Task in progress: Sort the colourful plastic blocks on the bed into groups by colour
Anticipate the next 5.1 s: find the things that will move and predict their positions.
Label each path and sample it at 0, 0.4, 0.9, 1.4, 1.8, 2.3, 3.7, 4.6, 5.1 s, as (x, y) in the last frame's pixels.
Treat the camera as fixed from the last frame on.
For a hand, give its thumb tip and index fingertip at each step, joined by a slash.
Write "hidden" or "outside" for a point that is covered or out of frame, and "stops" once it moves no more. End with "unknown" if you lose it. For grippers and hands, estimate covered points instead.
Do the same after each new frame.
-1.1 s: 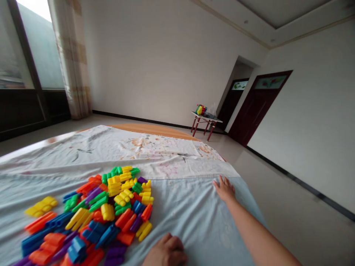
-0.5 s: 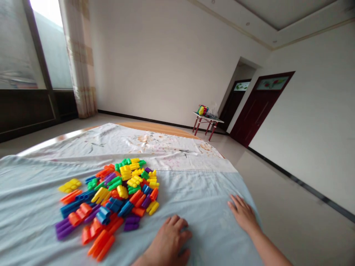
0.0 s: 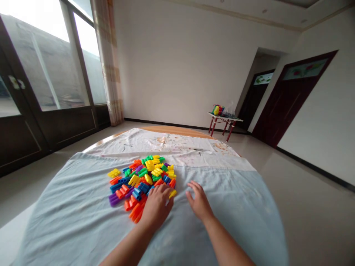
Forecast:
small orange block: hidden hidden (159, 203) (160, 201) (160, 201) (190, 192) (210, 192) (206, 170) (202, 163)
left hand: (173, 198)/(176, 192) (168, 190)/(167, 178) (161, 199)/(161, 188) (188, 223)/(185, 235) (185, 230)/(186, 235) (186, 223)/(184, 234) (198, 212)/(200, 217) (196, 209)/(194, 220) (195, 210)/(192, 219)
right hand: (189, 193)/(187, 185) (187, 198)/(183, 193) (186, 198)/(183, 193) (188, 197)/(183, 192) (162, 208)/(162, 197) (194, 199)/(188, 191) (212, 196)/(210, 185) (208, 174)/(206, 166) (204, 166)/(202, 160)

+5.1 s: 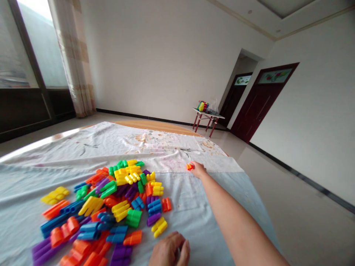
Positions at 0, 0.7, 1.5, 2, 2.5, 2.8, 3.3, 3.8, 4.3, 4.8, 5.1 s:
small orange block: hidden hidden hidden hidden hidden hidden (110, 208) (113, 207) (147, 203) (152, 196) (159, 190)
left hand: (185, 242)/(182, 258) (190, 255)/outside outside outside outside outside outside outside outside outside (173, 265)/outside
right hand: (193, 170)/(190, 163) (166, 221)/(164, 206) (167, 217)/(162, 209) (146, 199)/(143, 187) (150, 206)/(142, 204) (114, 231)/(107, 216) (117, 212)/(112, 210) (118, 210)/(118, 206) (152, 201)/(151, 195) (150, 201)/(152, 197) (160, 197)/(160, 186)

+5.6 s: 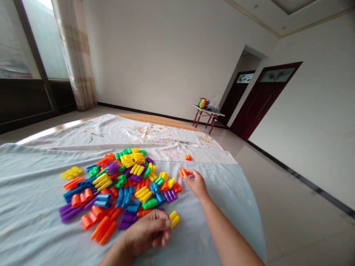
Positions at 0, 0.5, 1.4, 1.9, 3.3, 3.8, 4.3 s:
purple three-prong block: (170, 196) (170, 196) (170, 196) (171, 194) (196, 182) (203, 180) (203, 180)
small orange block: (184, 173) (172, 182) stops
right hand: (185, 176)/(186, 172) (174, 186)/(173, 179) (179, 190)/(175, 183) (171, 199)/(173, 191) (194, 188)/(192, 178) (201, 185)/(201, 177) (200, 185)/(203, 176)

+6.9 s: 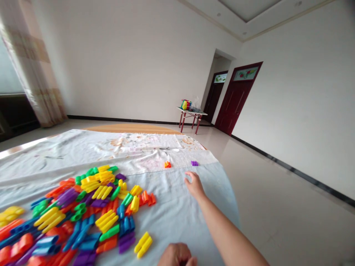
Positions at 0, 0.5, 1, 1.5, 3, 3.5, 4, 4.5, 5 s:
small yellow block: (135, 204) (135, 204) (135, 204) (135, 204) (140, 219) (189, 177) (201, 181) stops
right hand: (187, 178)/(186, 173) (192, 170)/(194, 166) (190, 171)/(191, 167) (139, 214)/(135, 204) (140, 228)/(135, 215) (191, 181)/(187, 173) (202, 184)/(200, 175) stops

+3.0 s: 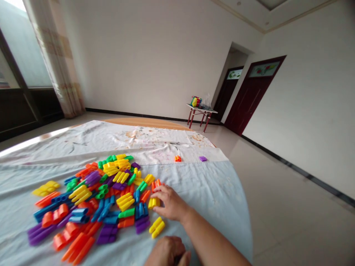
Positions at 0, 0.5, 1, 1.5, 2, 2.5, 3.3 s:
small yellow block: (154, 202) (200, 171) (211, 175) stops
right hand: (154, 211)/(149, 199) (201, 175)/(197, 167) (211, 179)/(209, 170) (212, 179)/(210, 171) (212, 178)/(209, 170) (203, 174)/(201, 166) (161, 193)/(153, 180)

